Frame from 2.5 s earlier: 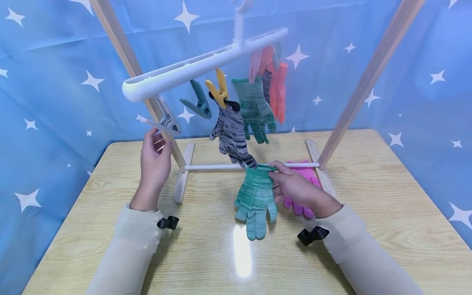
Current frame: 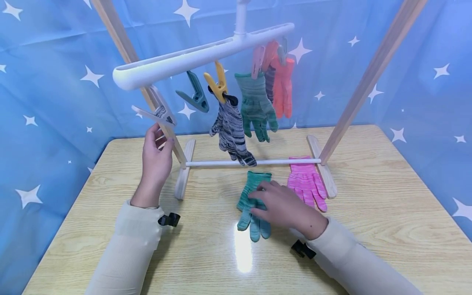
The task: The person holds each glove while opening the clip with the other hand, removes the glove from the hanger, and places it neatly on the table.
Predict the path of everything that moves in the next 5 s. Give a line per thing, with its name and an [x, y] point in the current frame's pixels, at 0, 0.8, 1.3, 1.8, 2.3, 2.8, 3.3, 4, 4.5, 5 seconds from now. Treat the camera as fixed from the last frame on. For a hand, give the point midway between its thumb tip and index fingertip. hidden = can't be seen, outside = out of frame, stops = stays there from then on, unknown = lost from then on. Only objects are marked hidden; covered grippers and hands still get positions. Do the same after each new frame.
green knit glove: [254, 203] [260, 192] [262, 191] [262, 193] [267, 192] stops
left hand: [171, 129] [171, 130] [181, 141] [188, 157] [188, 163] stops
right hand: [255, 204] [261, 194] [263, 193] [264, 194] [268, 192] [270, 192] [272, 190] stops

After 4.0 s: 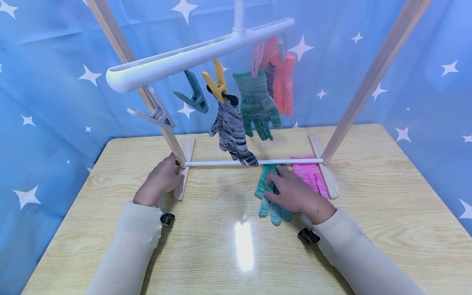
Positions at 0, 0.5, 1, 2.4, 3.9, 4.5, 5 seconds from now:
left hand: [187, 163] [187, 164] [187, 164] [182, 148] [168, 132] [173, 134] [180, 136]
right hand: [273, 190] [274, 188] [274, 187] [266, 171] [271, 161] stops

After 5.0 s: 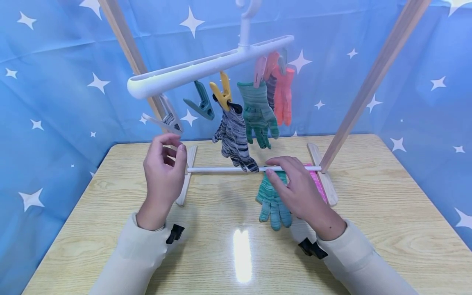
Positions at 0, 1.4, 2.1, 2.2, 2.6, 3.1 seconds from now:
left hand: [185, 141] [219, 118] [223, 120] [223, 121] [226, 120] [228, 119]
right hand: [272, 167] [272, 167] [273, 162] [274, 153] [270, 112] [249, 84]

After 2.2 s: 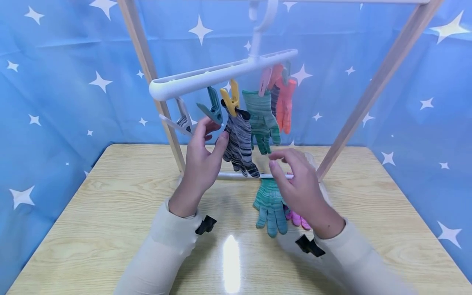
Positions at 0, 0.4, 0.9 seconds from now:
right hand: [276, 159] [275, 120] [257, 92]

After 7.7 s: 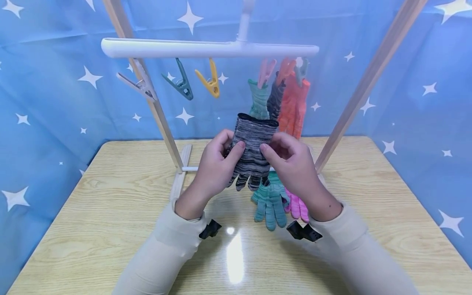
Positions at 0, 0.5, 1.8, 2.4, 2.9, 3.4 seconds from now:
black and grey striped glove: [252, 151] [254, 152] [255, 161] [252, 164] [245, 172] [241, 178]
left hand: [250, 143] [252, 147] [254, 147] [252, 148] [248, 154] [246, 159]
right hand: [269, 148] [272, 158] [275, 155] [283, 145] [275, 151] [295, 143]

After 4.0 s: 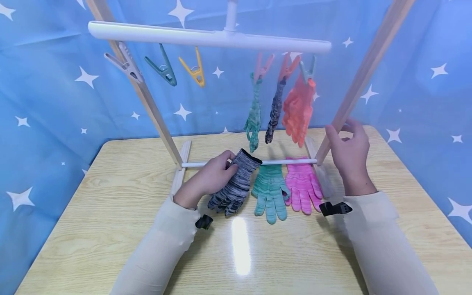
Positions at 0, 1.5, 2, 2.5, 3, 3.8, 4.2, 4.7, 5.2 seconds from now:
black and grey striped glove: hidden [228, 199] [230, 202] [231, 204] [230, 206] [236, 199] [237, 195] [237, 192] [238, 190]

